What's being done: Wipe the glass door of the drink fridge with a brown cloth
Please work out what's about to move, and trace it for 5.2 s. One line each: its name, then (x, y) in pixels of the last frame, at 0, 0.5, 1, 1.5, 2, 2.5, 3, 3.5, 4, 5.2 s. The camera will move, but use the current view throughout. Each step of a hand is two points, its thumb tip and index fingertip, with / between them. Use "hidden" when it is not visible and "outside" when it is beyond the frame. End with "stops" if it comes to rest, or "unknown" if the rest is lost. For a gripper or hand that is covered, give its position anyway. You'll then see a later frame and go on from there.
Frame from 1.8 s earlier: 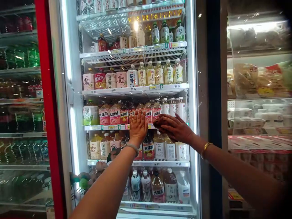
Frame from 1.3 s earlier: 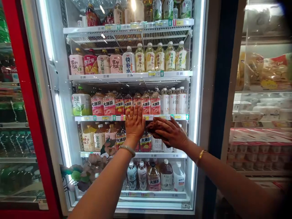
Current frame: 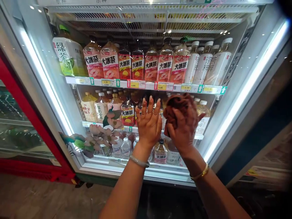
brown cloth: (179, 109) (183, 105) (161, 114) (161, 115) (159, 114) (158, 115) (155, 118) (135, 111) (128, 109) (121, 116)
left hand: (158, 117)/(158, 101) (181, 128)/(176, 102) (165, 125)/(165, 109) (160, 124)/(164, 114) (154, 122)/(161, 111) (153, 122)/(159, 112) (153, 124)/(159, 114) (138, 121)/(140, 109) (132, 119)/(134, 106) (126, 122)/(123, 112)
right hand: (170, 121)/(172, 110) (173, 116)/(181, 101) (177, 120)/(173, 104) (168, 122)/(165, 107) (166, 120)/(164, 106) (164, 118)/(162, 106) (163, 117)/(161, 106) (158, 118)/(156, 107) (157, 118)/(155, 106) (149, 120)/(145, 108)

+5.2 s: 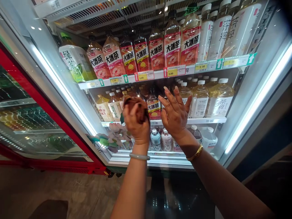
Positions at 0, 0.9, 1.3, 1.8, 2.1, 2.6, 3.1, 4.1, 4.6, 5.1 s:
brown cloth: (136, 110) (122, 111) (143, 111) (149, 112) (139, 110) (129, 112) (132, 108) (167, 100) (200, 102) (200, 95)
left hand: (142, 115)/(138, 106) (131, 113)/(122, 105) (145, 115)/(144, 106) (152, 115)/(151, 106) (147, 116)/(142, 107) (138, 117)/(130, 107) (140, 113)/(130, 102) (174, 109)/(170, 97) (239, 118)/(209, 85) (187, 120)/(171, 96)
right hand: (165, 109)/(159, 97) (161, 111)/(155, 104) (161, 111)/(155, 102) (163, 110)/(157, 100) (162, 111)/(155, 102) (162, 110)/(156, 101) (165, 111)/(157, 101) (168, 112)/(165, 98) (190, 117)/(188, 106) (209, 109)/(197, 103)

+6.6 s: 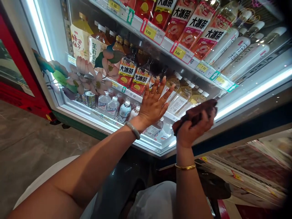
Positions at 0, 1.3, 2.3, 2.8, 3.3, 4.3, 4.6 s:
brown cloth: (195, 116) (175, 113) (182, 111) (172, 107) (162, 100) (139, 92) (124, 104)
left hand: (167, 103)/(173, 86) (161, 104)/(172, 91) (159, 105)/(170, 94) (151, 104)/(159, 92) (135, 100)/(141, 85) (111, 95)/(115, 79) (114, 102)/(118, 86)
right hand: (187, 122)/(197, 109) (168, 117)/(177, 106) (174, 115)/(182, 105) (163, 111)/(172, 101) (152, 105)/(159, 95) (133, 100)/(132, 88) (124, 108)/(119, 98)

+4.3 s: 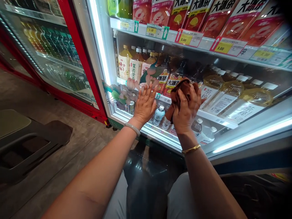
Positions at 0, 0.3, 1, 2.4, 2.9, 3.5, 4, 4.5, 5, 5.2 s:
brown cloth: (181, 96) (165, 108) (201, 106) (232, 115) (238, 115) (218, 117) (216, 117) (230, 112) (239, 113) (222, 116)
left hand: (154, 102)/(157, 88) (156, 108)/(159, 94) unknown
right hand: (175, 104)/(174, 94) (166, 112)/(161, 104) (192, 114)/(193, 103) (219, 122)/(227, 111) (228, 122)/(235, 110) (217, 123)/(219, 112) (215, 123)/(217, 113) (225, 119)/(230, 107) (230, 119)/(235, 107) (223, 125)/(219, 115)

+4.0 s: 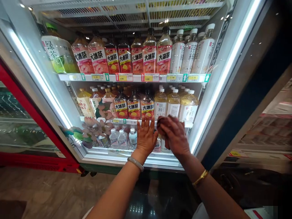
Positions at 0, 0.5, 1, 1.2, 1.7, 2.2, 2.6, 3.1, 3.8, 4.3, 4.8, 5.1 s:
brown cloth: (166, 128) (172, 121) (177, 119) (171, 125) (170, 117) (172, 103) (197, 104) (195, 110) (194, 103) (171, 116) (154, 117) (178, 102)
left hand: (156, 130)/(153, 118) (155, 128)/(152, 116) (158, 126)/(155, 113) (157, 124)/(156, 112) (160, 112)/(158, 97) (167, 115)/(159, 100) (163, 118)/(161, 104) (163, 119)/(162, 105) (163, 120)/(162, 106) (157, 121)/(155, 105) (148, 119)/(145, 103) (143, 117)/(138, 102)
right hand: (169, 132)/(164, 125) (172, 127)/(168, 118) (176, 126)/(172, 117) (175, 132)/(168, 125) (173, 121)/(167, 115) (172, 115)/(172, 103) (194, 110)/(196, 97) (191, 115)/(192, 103) (192, 110)/(191, 97) (172, 119)/(169, 112) (155, 122)/(151, 115) (172, 110)/(174, 98)

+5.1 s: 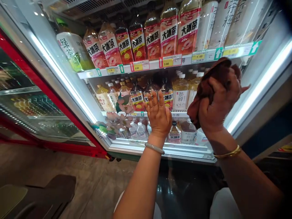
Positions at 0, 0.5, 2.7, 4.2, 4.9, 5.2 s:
brown cloth: (211, 87) (186, 100) (198, 90) (239, 84) (215, 84) (231, 90)
right hand: (202, 97)/(206, 82) (185, 106)/(181, 94) (202, 113)/(198, 101) (246, 88)/(239, 67) (244, 88)/(240, 68) (245, 89)/(243, 66)

